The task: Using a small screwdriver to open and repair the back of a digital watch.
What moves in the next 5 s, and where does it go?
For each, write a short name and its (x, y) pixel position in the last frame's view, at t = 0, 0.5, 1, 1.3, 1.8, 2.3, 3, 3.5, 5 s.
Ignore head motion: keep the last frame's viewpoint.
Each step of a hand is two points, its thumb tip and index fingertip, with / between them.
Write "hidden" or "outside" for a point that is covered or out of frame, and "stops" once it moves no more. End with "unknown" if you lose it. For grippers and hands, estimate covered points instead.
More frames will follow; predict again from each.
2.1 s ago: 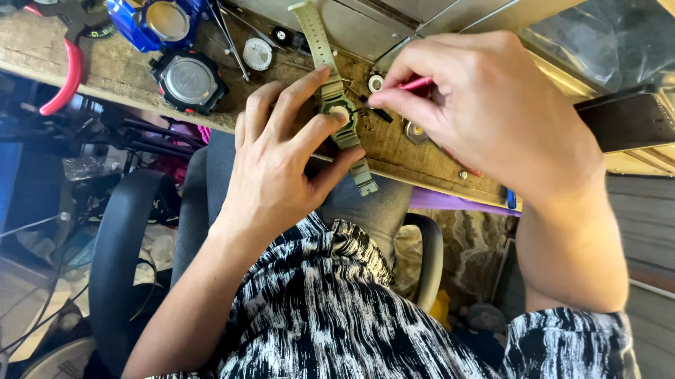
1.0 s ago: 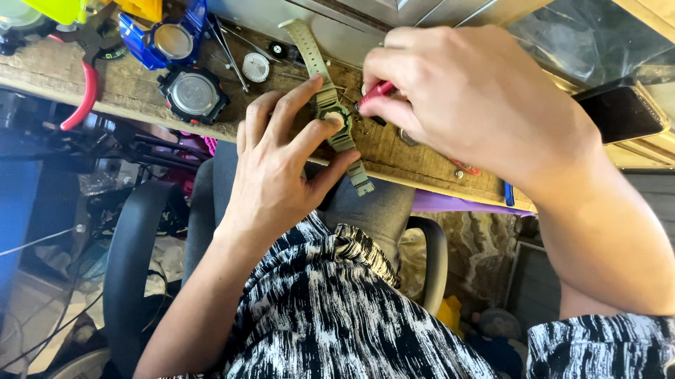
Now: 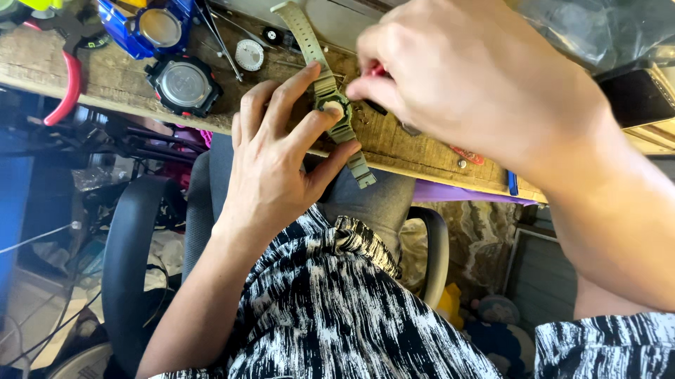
pale green digital watch: (333, 109) (335, 110) (337, 110) (336, 111) (336, 111) (337, 111) (343, 116) (361, 122) (341, 117)
small red screwdriver: (374, 73) (368, 79) (372, 71) (370, 74) (366, 80) (378, 78) (450, 72) (406, 119) (412, 68)
left hand: (355, 141)/(334, 118) (357, 141)/(337, 118) (359, 141)/(338, 118) (357, 142)/(337, 120) (359, 144)/(336, 120) (360, 143)/(339, 121) (362, 143)/(346, 119) (350, 131)/(349, 112) (346, 144)/(344, 146)
right hand: (351, 92)/(392, 81) (361, 91)/(372, 66) (347, 82)/(423, 89) (346, 77)/(429, 77) (360, 83)/(384, 77) (358, 89)/(399, 85) (499, 108)/(458, 93) (365, 172)/(396, 144) (434, 113)/(423, 95)

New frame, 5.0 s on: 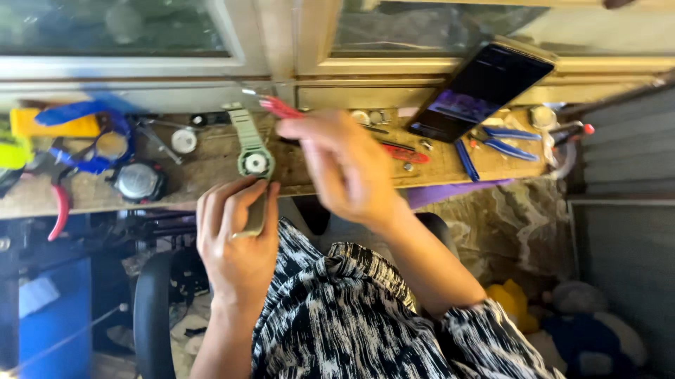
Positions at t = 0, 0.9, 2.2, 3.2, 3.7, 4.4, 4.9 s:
pale green digital watch: (255, 163) (242, 155) (252, 156) (247, 158) (247, 160) (254, 163) (256, 161)
small red screwdriver: (283, 109) (344, 148) (342, 152) (343, 146) (355, 126) (350, 127) (349, 128)
left hand: (272, 183)/(263, 186) (235, 162)/(233, 138) (285, 191)/(256, 160) (281, 189)/(248, 153) (283, 156)/(267, 130) (291, 147)/(283, 134) (291, 145)/(283, 137)
right hand: (311, 139)/(287, 130) (348, 148)/(341, 143) (344, 152)/(340, 146) (348, 145)/(346, 141) (372, 122)/(360, 120) (367, 122)/(354, 121) (364, 124)/(353, 123)

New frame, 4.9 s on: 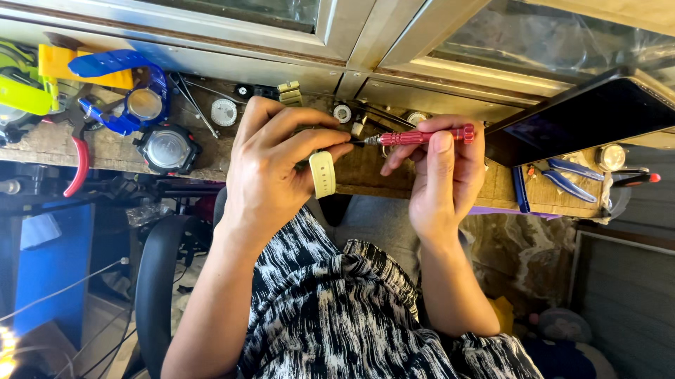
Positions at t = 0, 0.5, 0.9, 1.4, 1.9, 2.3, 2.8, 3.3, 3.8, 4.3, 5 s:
small red screwdriver: (418, 137) (416, 139) (415, 139) (412, 140) (414, 138) (416, 137) (403, 137) (371, 141) stops
left hand: (351, 145)/(344, 134) (350, 145)/(345, 135) (351, 144)/(342, 136) (350, 145)/(342, 136) (353, 145)/(346, 129) (342, 146)/(333, 125) (339, 184)/(301, 122) (336, 184)/(298, 162) stops
right hand: (443, 139)/(425, 133) (441, 140)/(424, 135) (440, 141)/(423, 136) (432, 140)/(420, 136) (436, 139)/(425, 135) (439, 137)/(426, 134) (425, 136)/(416, 132) (386, 136)/(381, 135) stops

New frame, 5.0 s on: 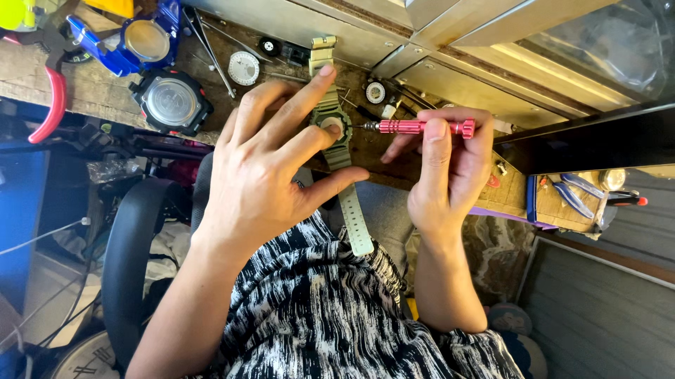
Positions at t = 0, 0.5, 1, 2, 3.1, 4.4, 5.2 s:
small red screwdriver: (418, 126) (414, 130) (407, 128) (389, 112) (402, 105) (391, 99) (386, 94)
left hand: (370, 169)/(326, 140) (368, 169)/(326, 141) (367, 170)/(326, 142) (365, 169)/(338, 126) (372, 166)/(340, 122) (371, 166)/(331, 141) (373, 164)/(332, 144)
right hand: (439, 123)/(427, 121) (433, 126)/(426, 125) (419, 121)/(417, 120) (382, 105)/(394, 107) (370, 117)/(422, 122) (359, 112)/(428, 111) (356, 95)/(451, 105)

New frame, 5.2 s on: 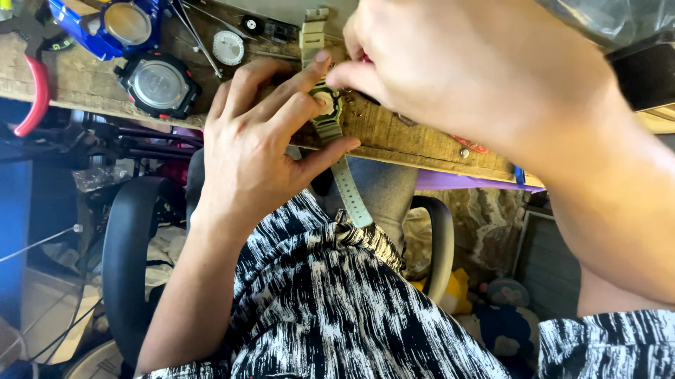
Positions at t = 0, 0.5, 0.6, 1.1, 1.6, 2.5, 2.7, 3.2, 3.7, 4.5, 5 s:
pale green digital watch: (324, 102) (324, 102) (324, 102) (325, 100) (325, 99) (323, 100) (319, 101) (321, 106) (320, 108) (315, 114) (315, 113)
small red screwdriver: (366, 59) (362, 75) (370, 65) (360, 71) (387, 62) (456, 37) (484, 69) (466, 90) (450, 96) (347, 66) (339, 68)
metal watch case back: (412, 105) (412, 105) (412, 105) (412, 105) (412, 105) (412, 105) (412, 105) (413, 105) (416, 98) (317, 117) (316, 115)
left hand: (359, 131)/(318, 114) (361, 134)/(319, 114) (361, 132)/(318, 112) (360, 133)/(321, 109) (358, 130)/(316, 112) (355, 139)/(324, 56) (354, 138)/(318, 77) (359, 147)/(305, 75) (359, 148)/(307, 73) (348, 151)/(300, 78) (346, 147)/(307, 89)
right hand: (337, 63)/(430, 63) (367, 57)/(399, 62) (345, 63)/(440, 80) (361, 86)/(374, 65) (330, 65)/(423, 70) (470, 39)/outside (471, 108)/(433, 103) (414, 118)/(426, 99) (421, 106)/(424, 96) (334, 112)/(336, 102) (329, 99)/(321, 84)

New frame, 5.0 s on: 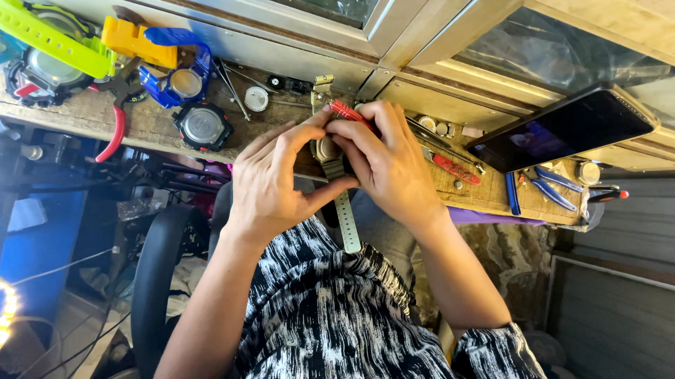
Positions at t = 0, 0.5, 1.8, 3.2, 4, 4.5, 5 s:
small red screwdriver: (348, 113) (374, 114) (356, 122) (374, 145) stops
metal watch case back: (328, 148) (329, 146) (332, 143) (335, 138) (339, 134) stops
left hand: (354, 175)/(322, 129) (358, 175)/(320, 125) (363, 174)/(334, 139) (367, 166)/(334, 144) (359, 165)/(340, 137) stops
right hand: (339, 136)/(334, 125) (346, 157)/(352, 131) (337, 154)/(336, 128) (370, 166)/(346, 143) (355, 160)/(348, 141) stops

